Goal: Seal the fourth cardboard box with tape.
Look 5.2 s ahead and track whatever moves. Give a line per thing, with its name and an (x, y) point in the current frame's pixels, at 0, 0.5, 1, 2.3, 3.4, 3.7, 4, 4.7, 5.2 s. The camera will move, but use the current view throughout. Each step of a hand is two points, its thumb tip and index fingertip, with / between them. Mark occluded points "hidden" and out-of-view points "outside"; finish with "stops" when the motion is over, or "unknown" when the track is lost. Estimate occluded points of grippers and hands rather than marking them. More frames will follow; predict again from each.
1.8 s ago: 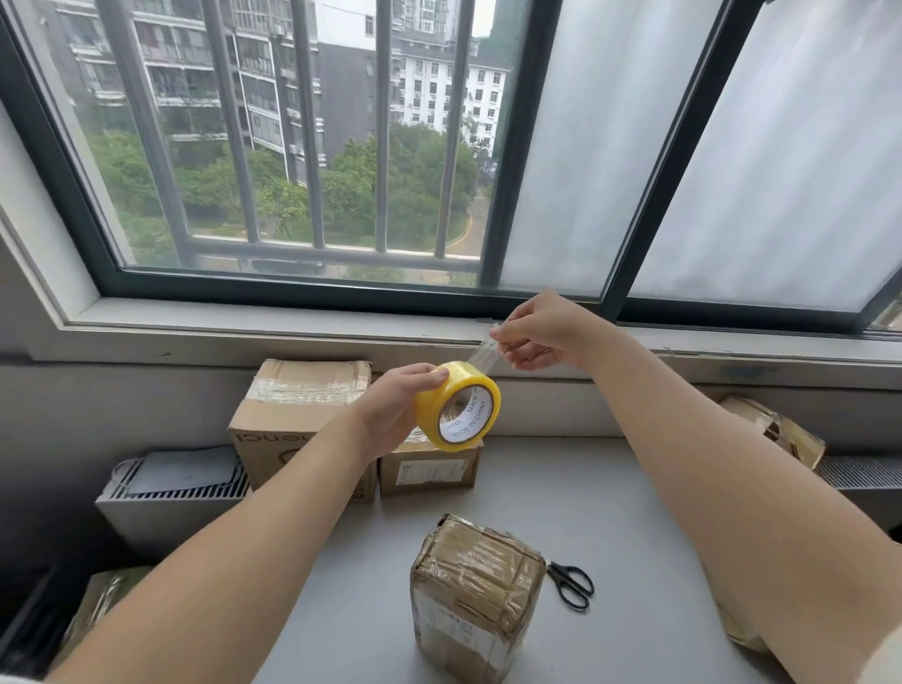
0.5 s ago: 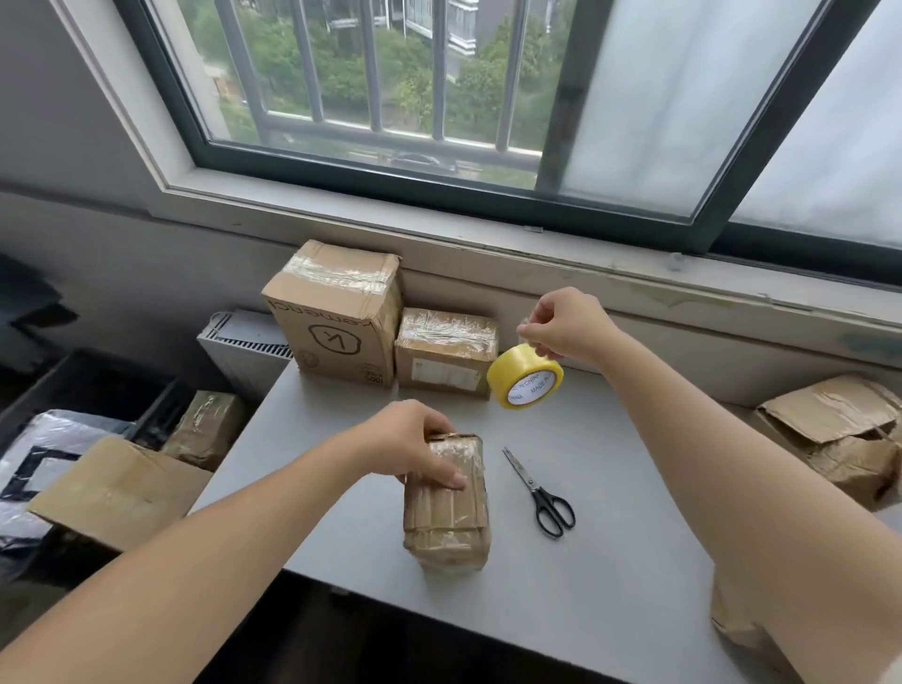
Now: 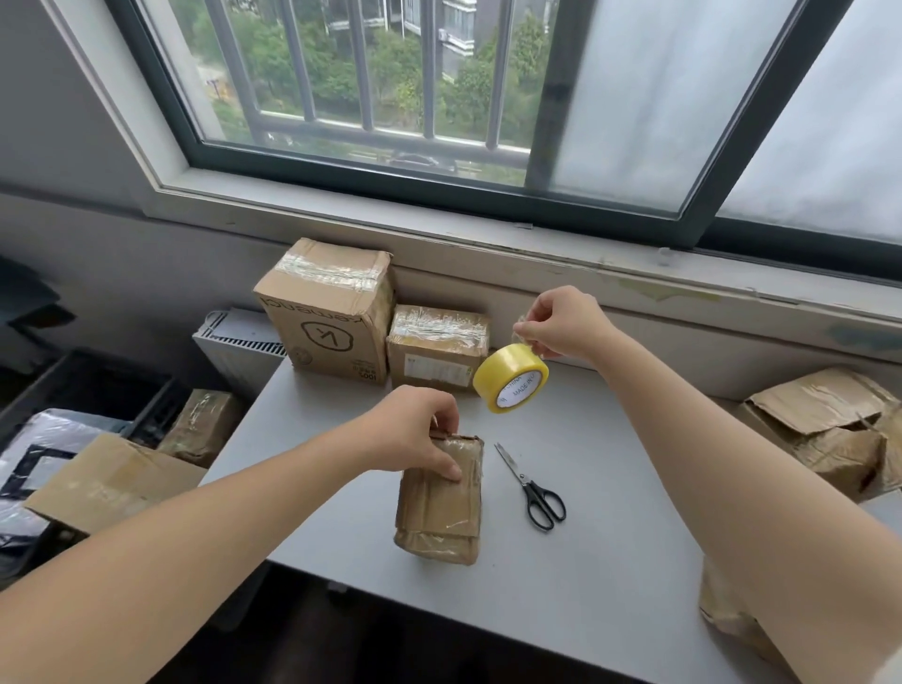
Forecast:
yellow tape roll: (512, 378) (494, 386) (507, 388) (546, 436) (549, 436) (549, 433) (537, 428) (524, 425) (521, 413)
small oblong cardboard box: (440, 499) (444, 531) (433, 559) (424, 429) (427, 441) (428, 449) stops
left hand: (462, 471)/(454, 430) (469, 508)/(489, 467) (463, 558)/(489, 518) (448, 472)/(447, 407) (468, 426)/(452, 411) (466, 445)/(457, 400) (467, 474)/(457, 398) (431, 413)/(431, 392) (450, 431)/(445, 403)
right hand: (520, 327)/(531, 333) (504, 335)/(515, 340) (505, 340)/(518, 345) (556, 391)/(566, 396) (566, 394)/(576, 400) (560, 391)/(571, 397) (552, 391)/(561, 398) (531, 387)/(539, 393) (536, 380)/(538, 387)

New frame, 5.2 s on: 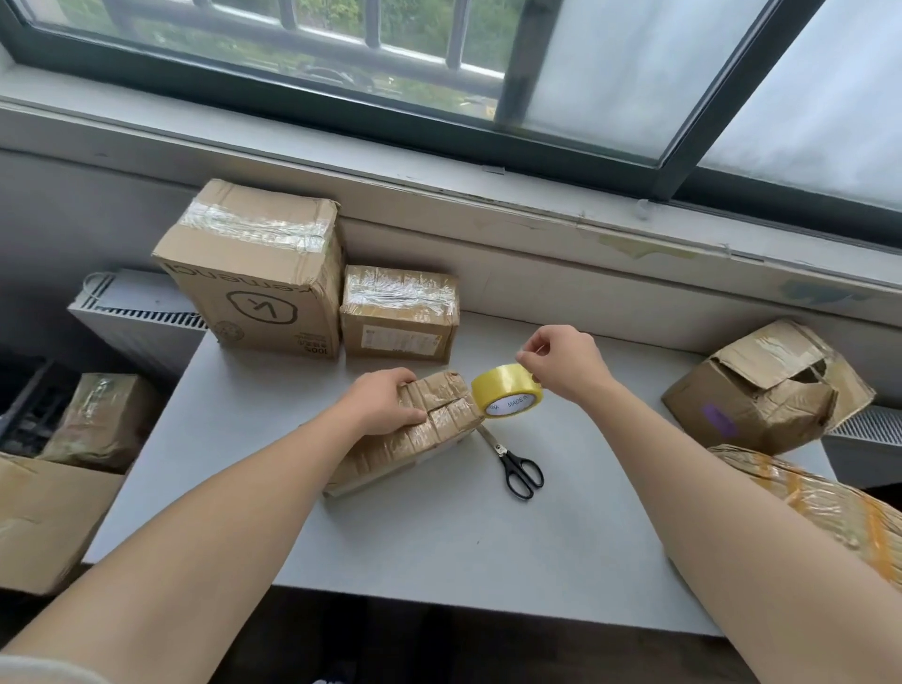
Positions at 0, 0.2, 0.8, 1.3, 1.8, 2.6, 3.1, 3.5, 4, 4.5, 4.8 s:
yellow tape roll: (507, 391) (516, 380) (529, 363) (532, 356) (524, 361) (491, 352) (472, 335) (487, 363) (440, 376) (362, 467) (365, 501)
small oblong cardboard box: (400, 434) (403, 437) (443, 459) (439, 481) (421, 459) (431, 418) (416, 411) (424, 423) stops
left hand: (426, 413)/(415, 379) (431, 405)/(407, 382) (457, 408)/(439, 347) (430, 454)/(446, 391) (412, 456)/(394, 408) (437, 387)/(407, 368) (413, 361)/(420, 325) (476, 387)/(460, 411) (481, 380)/(460, 395) (387, 482)/(371, 502) (392, 502)/(375, 523)
right hand: (523, 354)/(526, 361) (537, 345)/(536, 350) (565, 310)/(555, 315) (559, 304)/(550, 309) (563, 303)/(551, 309) (513, 291)/(509, 303) (492, 277)/(488, 290) (485, 281)/(483, 297) (440, 284)/(445, 306) (412, 411)/(393, 404) (382, 420)/(398, 419)

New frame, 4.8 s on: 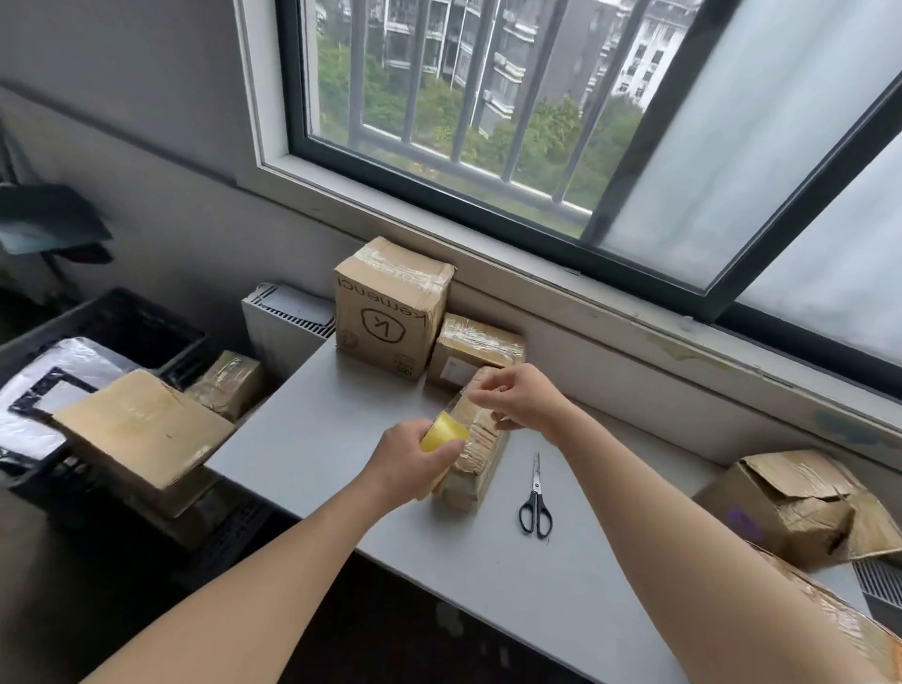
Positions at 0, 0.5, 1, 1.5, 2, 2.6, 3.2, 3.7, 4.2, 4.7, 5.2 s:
yellow tape roll: (441, 446) (440, 472) (441, 488) (440, 484) (456, 483) (460, 488) (452, 503) (442, 543) (448, 531) (446, 520) (440, 530)
left hand: (464, 443)/(445, 461) (465, 434)/(450, 472) (463, 440)/(451, 478) (462, 433)/(449, 467) (467, 440)/(456, 473) (471, 453)/(462, 482) (468, 467)/(459, 503) (452, 497)/(443, 534) (457, 498)/(453, 539) (457, 488)/(446, 534) (457, 497)/(444, 522)
right hand: (466, 395)/(475, 401) (488, 373)/(493, 381) (489, 365)/(498, 374) (494, 366)/(498, 371) (500, 373)/(509, 362) (469, 418)/(471, 393) (458, 440)/(451, 406) (459, 440)/(453, 403) (458, 441)/(452, 407) (465, 486)/(463, 460) (463, 480)/(461, 450)

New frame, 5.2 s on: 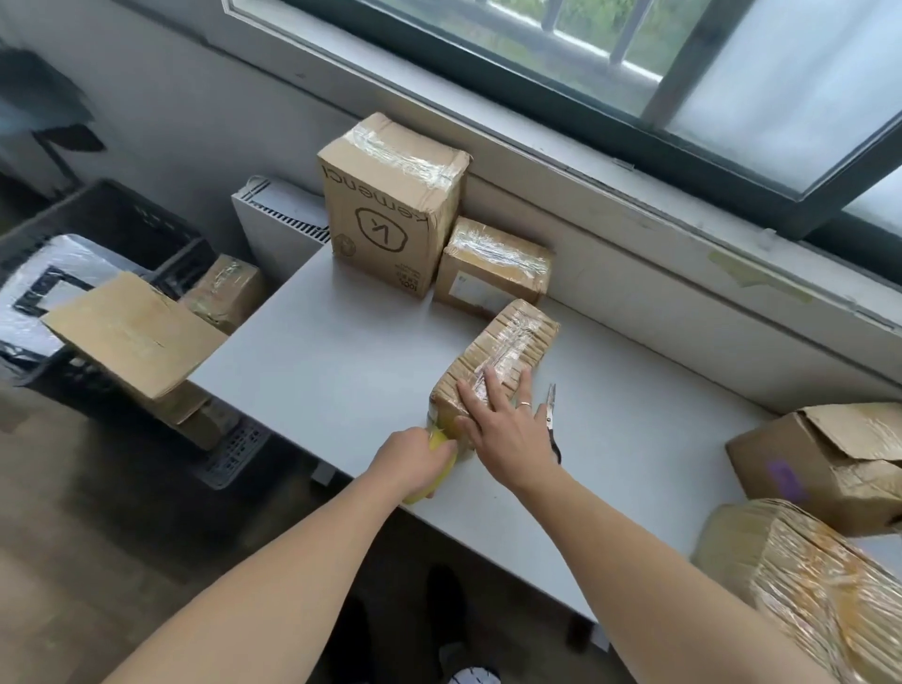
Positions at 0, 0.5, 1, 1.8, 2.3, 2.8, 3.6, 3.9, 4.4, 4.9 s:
yellow tape roll: (431, 465) (432, 468) (433, 406) (512, 288) (551, 247) (569, 258) (590, 323) (581, 335) (569, 346) (578, 360)
small oblong cardboard box: (492, 374) (484, 369) (478, 355) (523, 294) (507, 295) (507, 295) (500, 301) (489, 297) (481, 309) (479, 323)
left hand: (452, 432)/(437, 456) (447, 462)/(431, 467) (465, 371)/(449, 401) (543, 232)/(539, 267) (553, 183)/(540, 223) (507, 323)/(543, 238) (531, 325)/(519, 237) (518, 323)/(515, 244) (511, 287)/(521, 273) (513, 357)/(563, 299)
right hand: (459, 415)/(461, 380) (442, 420)/(451, 364) (465, 338)/(469, 323) (556, 204)/(564, 266) (563, 185)/(576, 199) (602, 202)/(590, 211) (566, 275)/(549, 277) (552, 285)/(532, 286) (528, 304)/(523, 296) (544, 335)/(532, 310)

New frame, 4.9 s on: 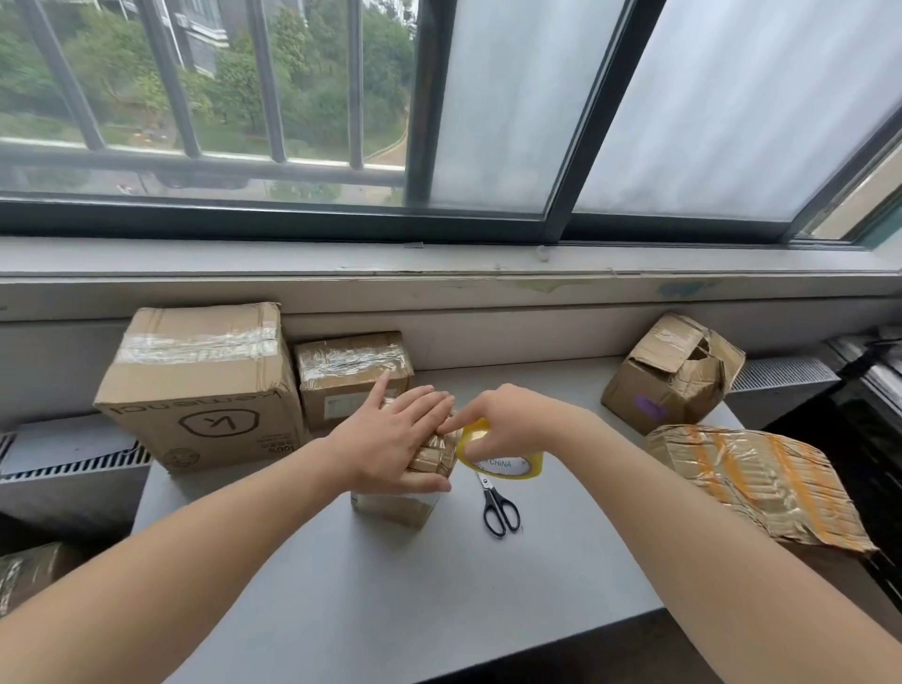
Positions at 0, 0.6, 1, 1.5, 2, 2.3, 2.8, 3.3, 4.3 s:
yellow tape roll: (500, 448) (494, 459) (491, 460) (498, 461) (457, 458) (396, 458) (412, 450) (478, 457) (457, 468)
small oblong cardboard box: (402, 474) (402, 476) (403, 479) (396, 470) (380, 460) (342, 458) (358, 478) (356, 482) (350, 490)
left hand: (447, 480)/(449, 396) (443, 484)/(455, 409) (445, 497)/(462, 416) (425, 471)/(437, 405) (397, 455)/(400, 401) (341, 409)/(339, 386) (319, 455)/(319, 445) (293, 469)/(302, 456) (299, 489)/(292, 473)
right hand: (463, 447)/(435, 426) (460, 453)/(435, 439) (467, 454)/(440, 435) (482, 466)/(457, 421) (443, 461)/(420, 414) (384, 457)/(356, 411) (405, 434)/(355, 414) (456, 440)/(405, 427) (446, 480)/(414, 457)

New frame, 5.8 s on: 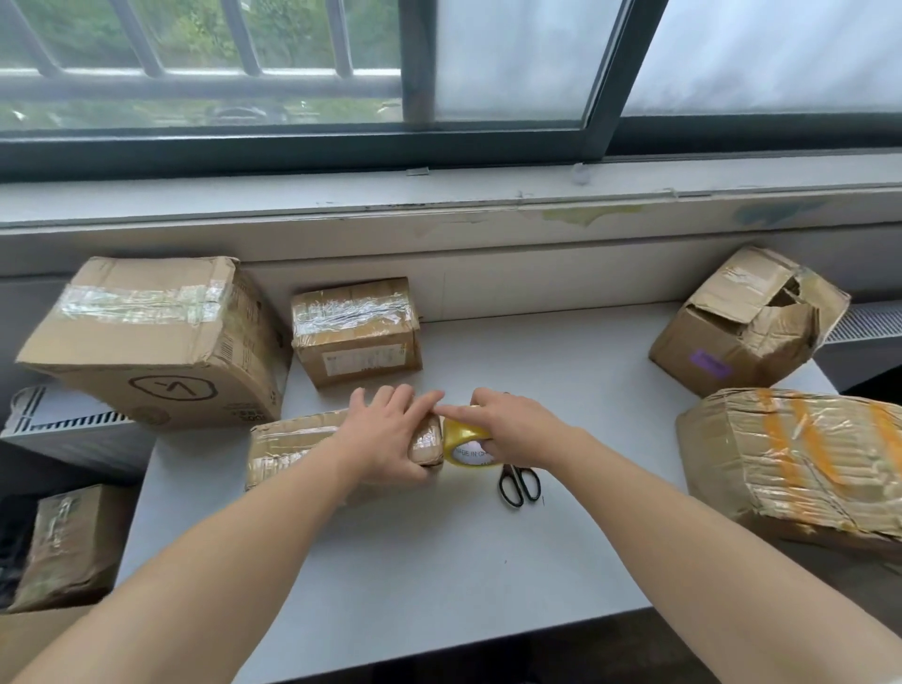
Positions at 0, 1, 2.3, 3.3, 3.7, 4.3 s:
yellow tape roll: (474, 439) (371, 373) (480, 424) (471, 443) (453, 437) (476, 466)
small oblong cardboard box: (345, 451) (383, 449) (369, 453) (366, 464) (354, 462) (344, 458)
left hand: (439, 467)/(440, 391) (401, 422)/(366, 356) (350, 404)/(353, 377) (411, 408)/(411, 362) (405, 469)/(403, 354) (367, 469)/(371, 375)
right hand: (476, 432)/(433, 401) (365, 363)/(310, 338) (451, 406)/(394, 389) (455, 431)/(412, 414) (444, 432)/(397, 405) (466, 454)/(414, 412)

